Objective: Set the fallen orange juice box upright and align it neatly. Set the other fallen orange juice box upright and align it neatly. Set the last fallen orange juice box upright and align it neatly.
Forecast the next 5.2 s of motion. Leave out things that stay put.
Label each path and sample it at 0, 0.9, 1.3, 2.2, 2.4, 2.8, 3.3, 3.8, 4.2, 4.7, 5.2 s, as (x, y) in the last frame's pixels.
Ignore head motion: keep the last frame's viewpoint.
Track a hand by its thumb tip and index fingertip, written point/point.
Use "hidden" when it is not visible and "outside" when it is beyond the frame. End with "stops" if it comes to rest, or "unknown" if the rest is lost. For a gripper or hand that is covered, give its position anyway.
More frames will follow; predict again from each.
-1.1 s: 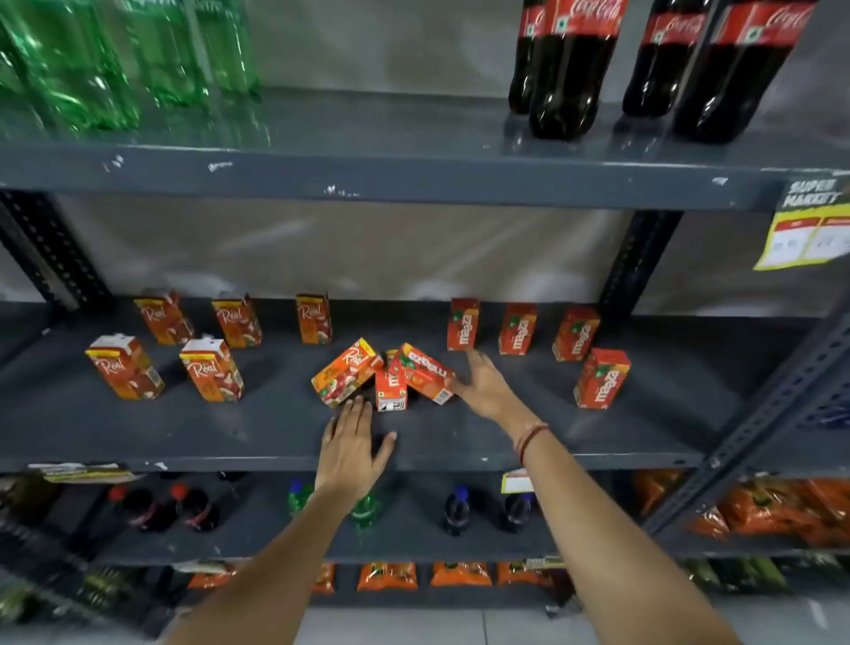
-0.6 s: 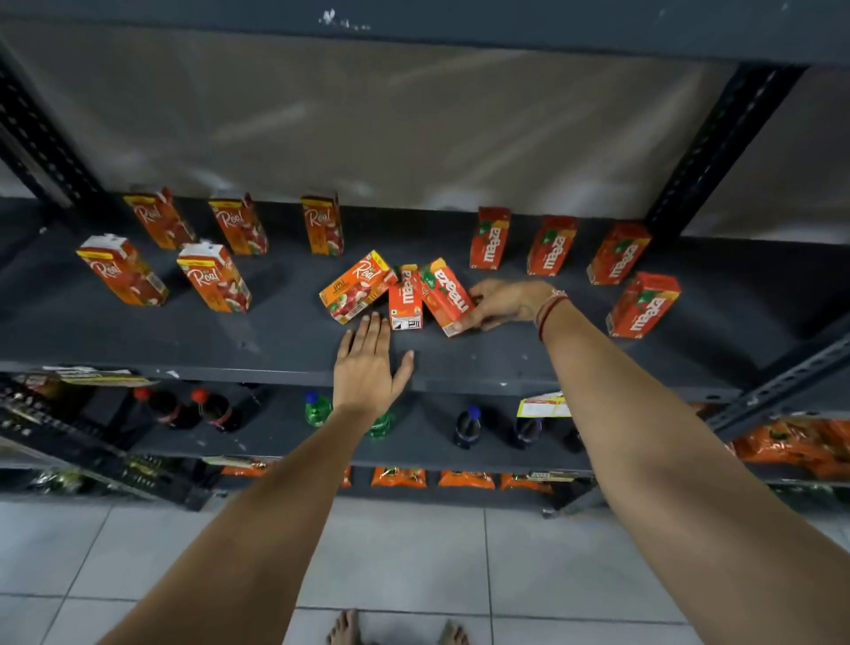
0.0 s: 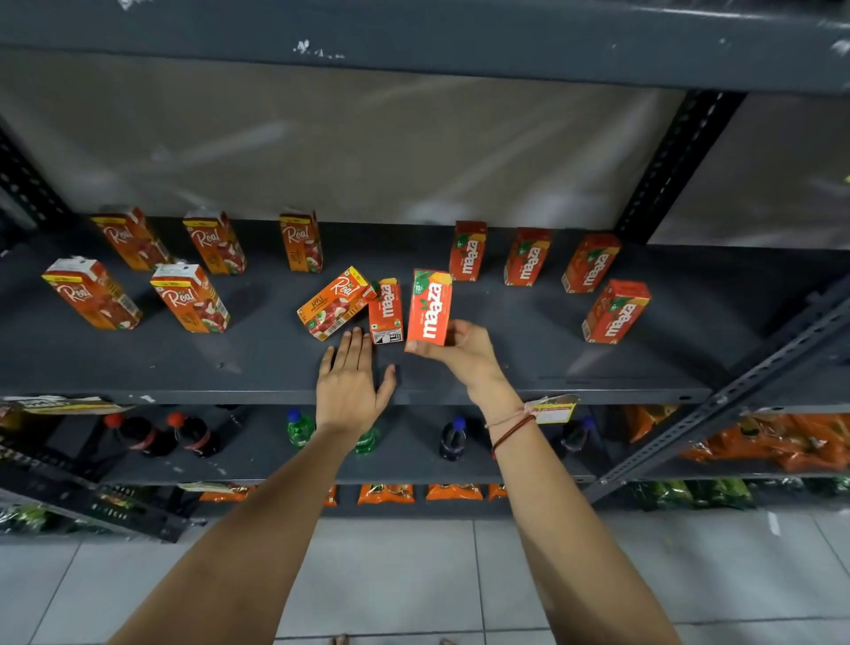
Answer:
orange Maaza juice box: (429, 310) (535, 305) (547, 306) stops
orange Maaza juice box: (385, 311) (385, 311) (385, 311) (382, 306) (393, 298) (399, 293) (434, 299) (480, 302) stops
left hand: (388, 365)/(361, 343) (388, 365)/(362, 343) (387, 364)/(362, 341) (383, 368)/(360, 345) (383, 369)/(361, 346) (381, 368)/(359, 344) (382, 368)/(360, 346) (381, 368)/(361, 346) (381, 369)/(361, 346) (306, 364)/(304, 352) (268, 360)/(258, 345)
right hand: (406, 348)/(426, 335) (515, 339)/(537, 322) (523, 332)/(546, 316) (357, 326)/(397, 314) (369, 320)/(397, 317) (377, 333)/(396, 318) (404, 333)/(426, 311) (464, 331)/(484, 306) (461, 338)/(483, 316) (346, 319)/(356, 333) (287, 303)/(348, 312)

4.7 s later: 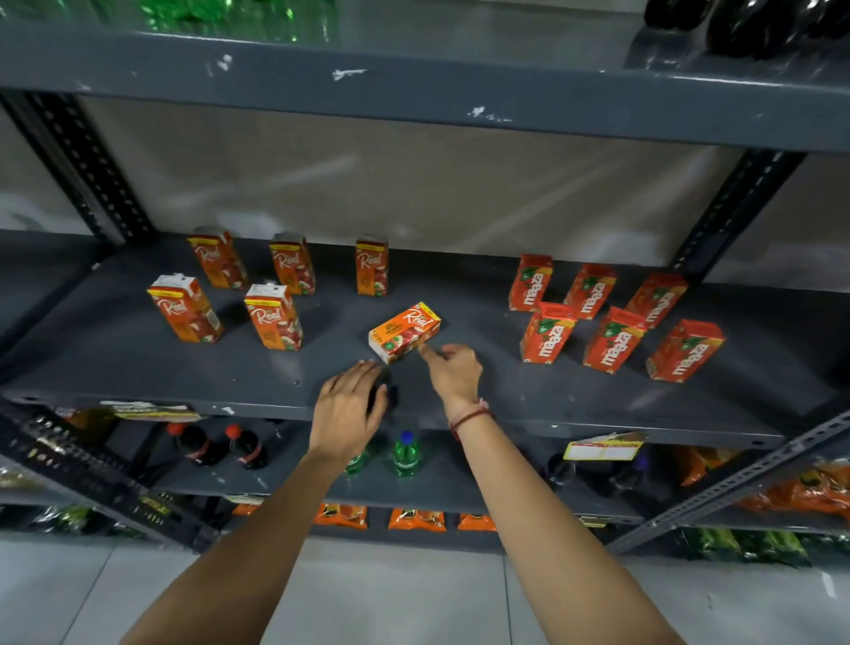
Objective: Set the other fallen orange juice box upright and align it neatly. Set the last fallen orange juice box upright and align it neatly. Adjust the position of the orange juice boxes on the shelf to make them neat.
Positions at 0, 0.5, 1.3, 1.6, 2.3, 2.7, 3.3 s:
orange Real juice box: (404, 331) (400, 324) (372, 330) (373, 327) (360, 323) stops
left hand: (380, 386)/(374, 374) (342, 379)/(329, 364) (341, 381)/(328, 365) (341, 380)/(328, 364) (339, 381)/(328, 366) (340, 381)/(329, 366) (513, 386)/(488, 353)
right hand: (419, 344)/(427, 358) (361, 325)/(414, 336) (353, 362)/(391, 335) (354, 360)/(388, 334) (350, 352)/(370, 329) (350, 355)/(369, 329) (591, 369)/(633, 369)

